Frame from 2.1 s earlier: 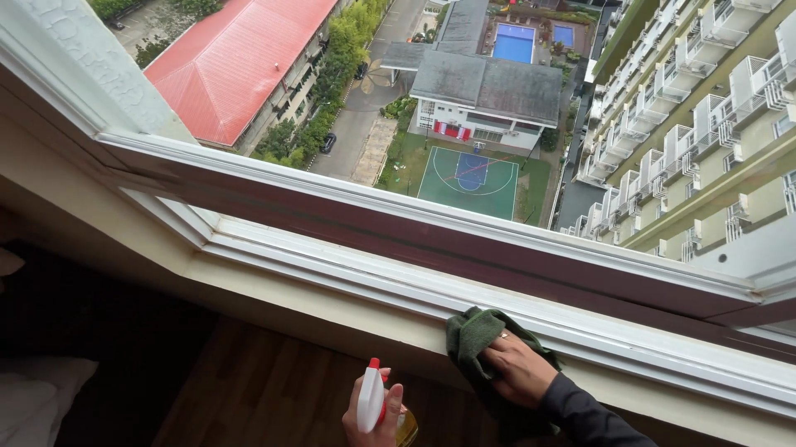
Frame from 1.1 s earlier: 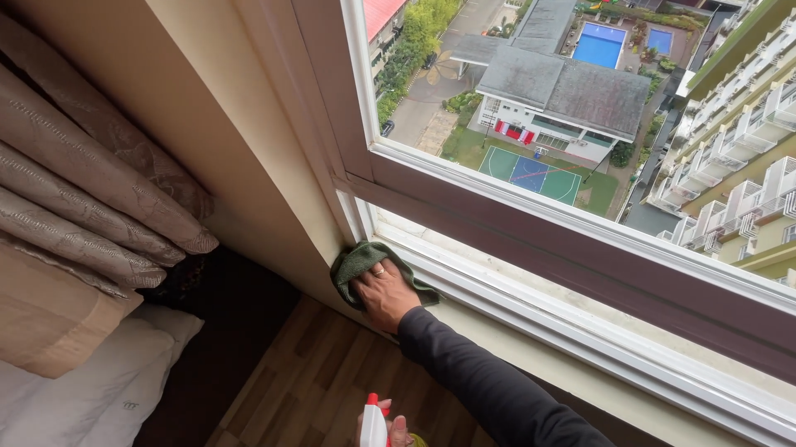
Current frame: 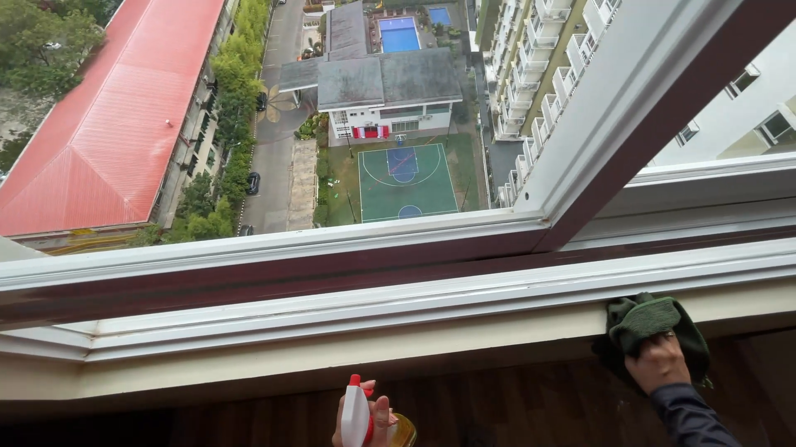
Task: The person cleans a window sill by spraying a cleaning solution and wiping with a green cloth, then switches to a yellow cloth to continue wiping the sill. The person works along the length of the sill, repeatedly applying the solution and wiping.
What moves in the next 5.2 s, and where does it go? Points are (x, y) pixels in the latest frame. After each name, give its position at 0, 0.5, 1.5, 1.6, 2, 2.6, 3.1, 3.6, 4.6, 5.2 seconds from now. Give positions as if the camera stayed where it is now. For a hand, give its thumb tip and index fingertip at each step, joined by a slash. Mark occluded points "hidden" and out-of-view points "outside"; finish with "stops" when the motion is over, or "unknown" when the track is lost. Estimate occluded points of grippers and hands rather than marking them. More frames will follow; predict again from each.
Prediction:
dark green cloth: (647, 329) (421, 360) (596, 366) (548, 379) (607, 356) (567, 315) (506, 273) (445, 220) (396, 227) (553, 246)
spray bottle with white and red trigger head: (358, 415) (365, 420) (446, 364) (456, 354) (459, 353) (433, 380) (482, 341) (488, 330) (474, 358) (460, 348)
left hand: (385, 397)/(372, 383) (393, 411)/(385, 392) (479, 360)/(467, 336) (486, 356)/(471, 334) (486, 354)/(474, 330) (468, 373)/(453, 348) (509, 326)/(492, 314) (505, 308)/(481, 305) (490, 338)/(465, 334) (485, 333)/(462, 323)
right hand: (626, 347)/(632, 327) (414, 383)/(404, 380) (574, 392)/(576, 377) (540, 404)/(527, 383) (594, 386)/(595, 385) (557, 344)/(556, 339) (499, 289)/(491, 283) (439, 241)/(440, 247) (397, 244)/(382, 252) (550, 268)/(546, 262)

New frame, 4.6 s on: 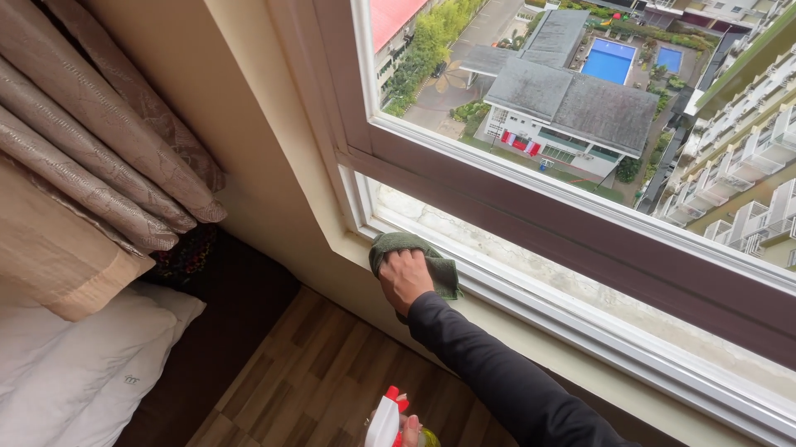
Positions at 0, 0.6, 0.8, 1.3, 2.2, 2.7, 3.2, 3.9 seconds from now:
dark green cloth: (410, 257) (539, 377) outside outside (427, 370) outside outside outside
spray bottle with white and red trigger head: (386, 421) (374, 404) (385, 402) (410, 410) (367, 386) (405, 394) (440, 417) (492, 423)
left hand: (412, 416)/(395, 394) (404, 408)/(394, 383) (414, 412)/(408, 386) (435, 427)/(431, 402) (391, 402)/(386, 374) (424, 421)/(428, 386) outside/(469, 413) (518, 435)/(503, 438)
right hand: (401, 272)/(384, 271) (520, 396)/(519, 387) outside outside (399, 387)/(397, 375) outside outside outside

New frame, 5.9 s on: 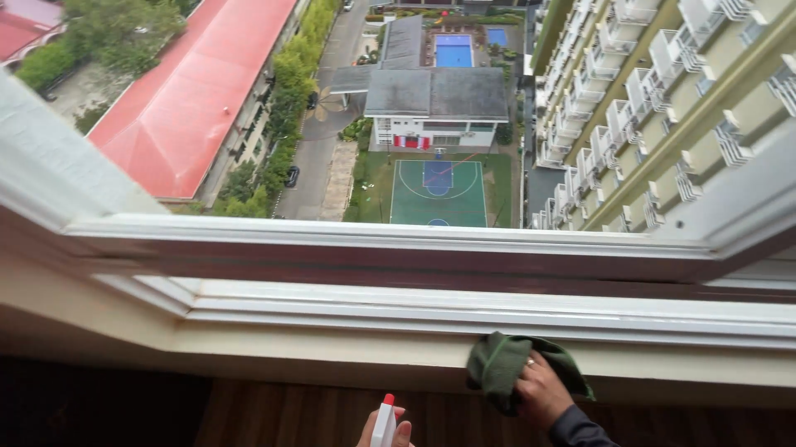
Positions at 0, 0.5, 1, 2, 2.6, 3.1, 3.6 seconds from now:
dark green cloth: (512, 365) (603, 403) (626, 426) (518, 402) (620, 409) (688, 415) (584, 423)
spray bottle with white and red trigger head: hidden hidden outside (347, 386) (316, 367) (302, 368) (304, 368)
right hand: (508, 384)/(503, 385) (572, 420)/(584, 407) outside (507, 435)/(508, 440) (604, 428)/(600, 425) (665, 424)/(658, 423) outside

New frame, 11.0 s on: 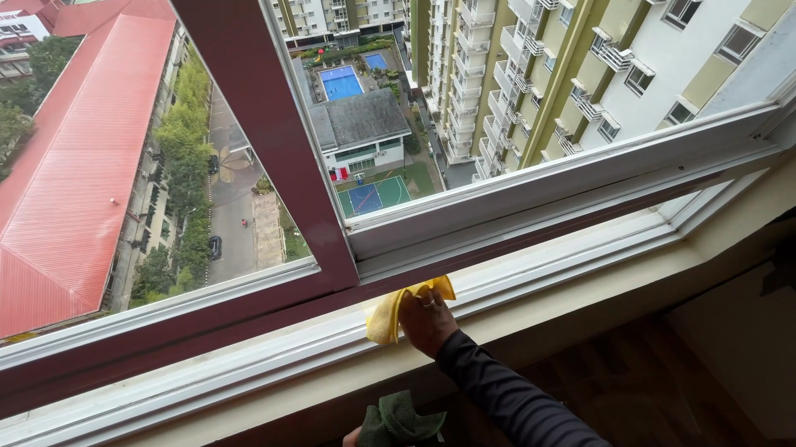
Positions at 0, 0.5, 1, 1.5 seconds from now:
dark green cloth: hidden (406, 427) (396, 424) (380, 421)
yellow cloth: (400, 308) (540, 268) (429, 336) (601, 328)
right hand: (409, 313)/(404, 307) (546, 274)/(550, 260) (427, 348)/(429, 339) (657, 320)/(609, 300)

